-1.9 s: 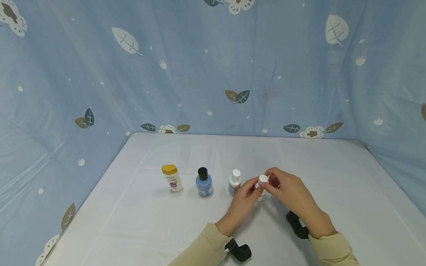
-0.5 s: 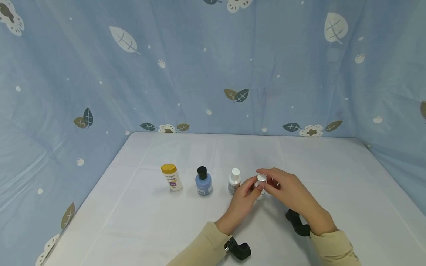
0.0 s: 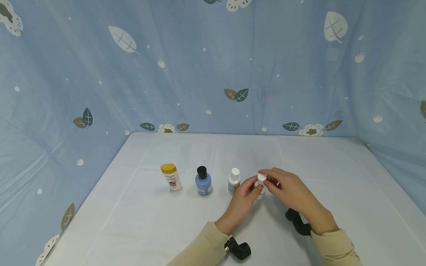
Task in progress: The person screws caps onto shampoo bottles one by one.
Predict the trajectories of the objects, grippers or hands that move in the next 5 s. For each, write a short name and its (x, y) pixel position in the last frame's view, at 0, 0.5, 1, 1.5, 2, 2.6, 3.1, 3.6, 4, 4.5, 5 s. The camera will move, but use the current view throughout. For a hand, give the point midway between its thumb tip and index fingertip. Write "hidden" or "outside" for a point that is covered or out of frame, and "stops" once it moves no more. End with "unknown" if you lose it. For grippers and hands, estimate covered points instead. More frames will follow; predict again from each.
left hand: (262, 183) (262, 183) (263, 184) (263, 183) (262, 183) (263, 183) (263, 182) (269, 183) (279, 189) (289, 188) (291, 183)
right hand: (262, 180) (262, 180) (262, 182) (261, 176) (271, 169) (278, 167) (283, 165) (287, 164) (291, 172) (299, 200) (298, 203)

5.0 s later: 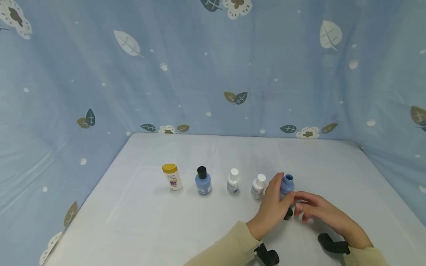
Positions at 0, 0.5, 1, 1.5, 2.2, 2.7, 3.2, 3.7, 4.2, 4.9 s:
black bottle cap: (288, 214) (288, 214) (287, 214) (290, 205) (307, 190) (311, 187) (311, 181) (307, 177) (295, 178) (291, 180)
right hand: (294, 202) (291, 205) (287, 217) (293, 206) (308, 189) (313, 185) (316, 181) (311, 178) (299, 178) (295, 181)

